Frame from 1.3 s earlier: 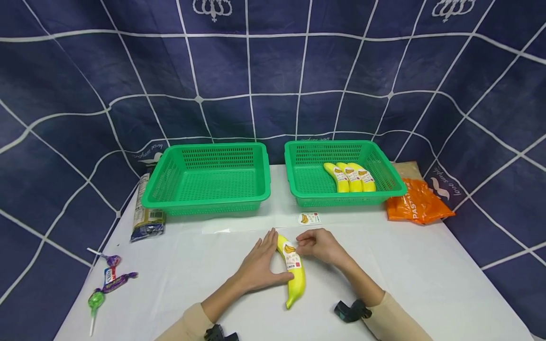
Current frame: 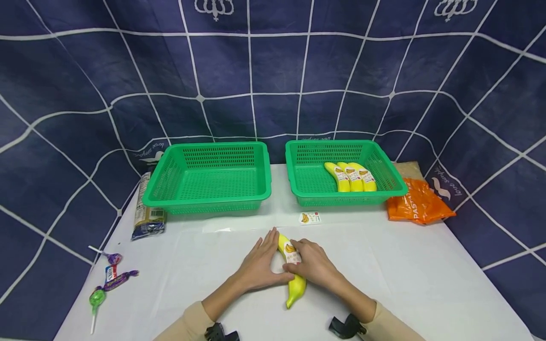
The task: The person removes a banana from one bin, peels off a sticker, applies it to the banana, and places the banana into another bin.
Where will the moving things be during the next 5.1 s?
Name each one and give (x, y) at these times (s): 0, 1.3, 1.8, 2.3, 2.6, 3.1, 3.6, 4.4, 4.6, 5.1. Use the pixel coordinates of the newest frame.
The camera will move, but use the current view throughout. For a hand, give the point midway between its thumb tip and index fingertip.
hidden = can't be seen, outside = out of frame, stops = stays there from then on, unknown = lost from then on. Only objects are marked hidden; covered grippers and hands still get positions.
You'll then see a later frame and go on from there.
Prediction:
yellow banana with sticker: (295, 268) (296, 268) (296, 269) (300, 270) (309, 267) (336, 245) (343, 197) (334, 165) (332, 162) (329, 167)
left hand: (282, 255) (298, 178) stops
right hand: (284, 257) (284, 257) (285, 258) (289, 259) (298, 257) (325, 234) (336, 187) (326, 156) (326, 157) (323, 161)

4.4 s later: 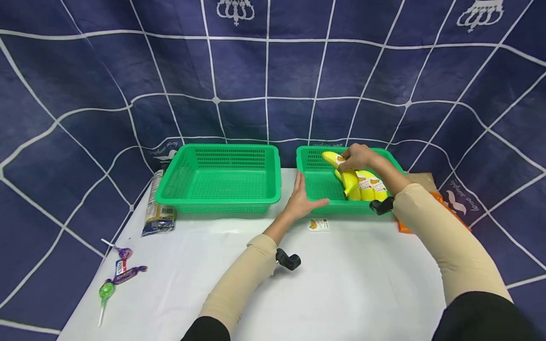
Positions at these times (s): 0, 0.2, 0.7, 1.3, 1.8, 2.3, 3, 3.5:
yellow banana with sticker: (346, 171) (344, 169) (341, 173) (340, 178) (336, 183) stops
right hand: (339, 162) (338, 163) (335, 167) (334, 174) (333, 185) (333, 178) (333, 178) (338, 172)

